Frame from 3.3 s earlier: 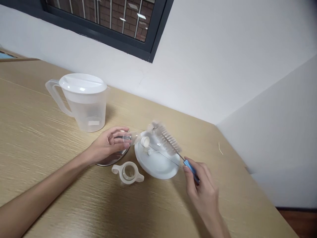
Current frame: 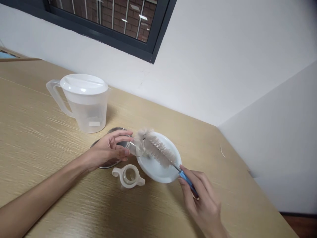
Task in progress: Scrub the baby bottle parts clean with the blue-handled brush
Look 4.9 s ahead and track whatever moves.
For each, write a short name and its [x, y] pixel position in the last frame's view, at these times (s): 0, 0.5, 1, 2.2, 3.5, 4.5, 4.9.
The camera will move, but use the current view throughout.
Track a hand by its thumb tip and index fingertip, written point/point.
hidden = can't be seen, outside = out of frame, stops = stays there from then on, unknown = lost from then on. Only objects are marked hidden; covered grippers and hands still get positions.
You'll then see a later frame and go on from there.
blue-handled bottle brush: [167, 160] [166, 163] [167, 162] [167, 158] [176, 156] [173, 156] [167, 159]
clear plastic bottle cap: [134, 147] [132, 145] [130, 144] [133, 147] [130, 140] [133, 143] [133, 144]
left hand: [131, 151]/[132, 134] [131, 148]/[131, 133] [132, 151]/[129, 131] [131, 156]/[131, 134] [130, 144]/[129, 132] [131, 152]/[129, 132] [130, 152]/[130, 132]
right hand: [183, 180]/[180, 168] [181, 181]/[178, 168] [182, 181]/[181, 169] [182, 178]/[179, 166] [189, 177]/[188, 167] [187, 176]/[185, 166] [183, 178]/[181, 166]

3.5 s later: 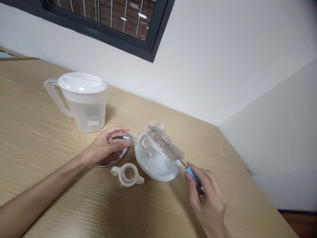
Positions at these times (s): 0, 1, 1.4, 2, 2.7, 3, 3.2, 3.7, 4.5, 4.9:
blue-handled bottle brush: [175, 155] [172, 155] [166, 158] [169, 155] [178, 152] [165, 158] [173, 154] [170, 155] [169, 156] [174, 154]
clear plastic bottle cap: [129, 139] [132, 142] [132, 143] [131, 142] [128, 141] [131, 142] [133, 143] stops
left hand: [129, 143]/[128, 131] [130, 150]/[128, 131] [130, 151]/[129, 131] [130, 152]/[130, 135] [127, 138]/[128, 129] [130, 148]/[130, 131] [130, 150]/[129, 131] stops
right hand: [188, 175]/[187, 166] [186, 175]/[184, 165] [182, 176]/[180, 165] [182, 173]/[180, 163] [189, 174]/[190, 164] [181, 176]/[179, 165] [185, 174]/[183, 164] [183, 174]/[181, 163] [183, 177]/[182, 166] [184, 172]/[183, 163]

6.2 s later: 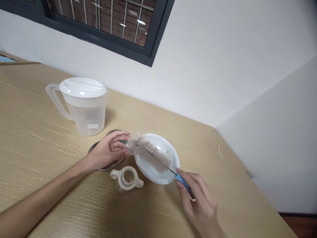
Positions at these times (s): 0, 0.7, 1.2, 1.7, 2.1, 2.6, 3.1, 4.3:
blue-handled bottle brush: [163, 165] [170, 157] [169, 157] [166, 158] [164, 159] [168, 160] [167, 161] [169, 158]
right hand: [180, 182]/[177, 170] [184, 177]/[181, 167] [183, 176]/[179, 166] [182, 177]/[179, 165] [180, 178]/[177, 165] [184, 180]/[182, 168] [182, 181]/[181, 169] [183, 177]/[181, 167]

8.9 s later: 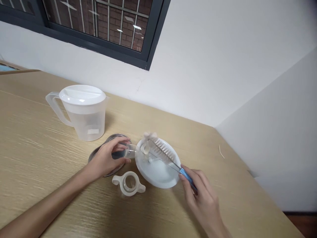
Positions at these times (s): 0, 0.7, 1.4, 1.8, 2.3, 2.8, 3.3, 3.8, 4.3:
blue-handled bottle brush: [170, 160] [171, 164] [167, 160] [164, 164] [177, 157] [171, 160] [181, 157] [184, 157] [188, 157]
clear plastic bottle cap: [130, 151] [127, 145] [131, 151] [130, 148] [129, 147] [131, 148] [114, 140] [114, 142] [110, 143]
left hand: [129, 159]/[129, 142] [125, 141]/[127, 138] [131, 159]/[128, 138] [129, 157]/[127, 138] [129, 153]/[129, 139] [130, 155]/[128, 137] [120, 143]/[116, 128] [118, 145]/[118, 135] [118, 140]/[118, 136]
right hand: [183, 178]/[181, 168] [184, 183]/[183, 172] [181, 178]/[178, 168] [181, 181]/[177, 171] [189, 177]/[188, 168] [185, 178]/[182, 169] [191, 176]/[191, 168] [195, 176]/[195, 168] [198, 175]/[198, 167]

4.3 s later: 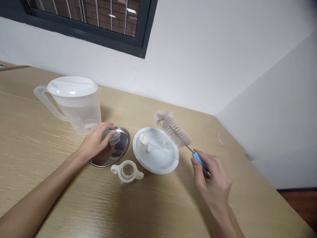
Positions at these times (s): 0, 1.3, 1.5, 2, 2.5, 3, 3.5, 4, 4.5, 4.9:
blue-handled bottle brush: [184, 143] [197, 138] [180, 147] [167, 151] [163, 152] [166, 149] [166, 148] [167, 147] [169, 147] [165, 148]
white bottle collar ring: [144, 139] [144, 132] [139, 138] [131, 138] [129, 138] [130, 136] [130, 137] [129, 137] [129, 136] [128, 135]
left hand: [115, 132]/[115, 128] [145, 139]/[145, 123] [140, 145]/[137, 127] [132, 147]/[127, 129] [132, 146]/[126, 129] [132, 143]/[128, 131] [132, 144]/[130, 132] [131, 144]/[129, 132] [131, 143]/[128, 131] [131, 141]/[127, 130]
right hand: [194, 160]/[194, 152] [208, 158]/[208, 150] [195, 165]/[195, 155] [183, 167]/[181, 157] [181, 167]/[178, 156] [182, 166]/[179, 155] [182, 165]/[178, 154] [182, 164]/[179, 154] [182, 163]/[180, 154] [181, 164]/[177, 153]

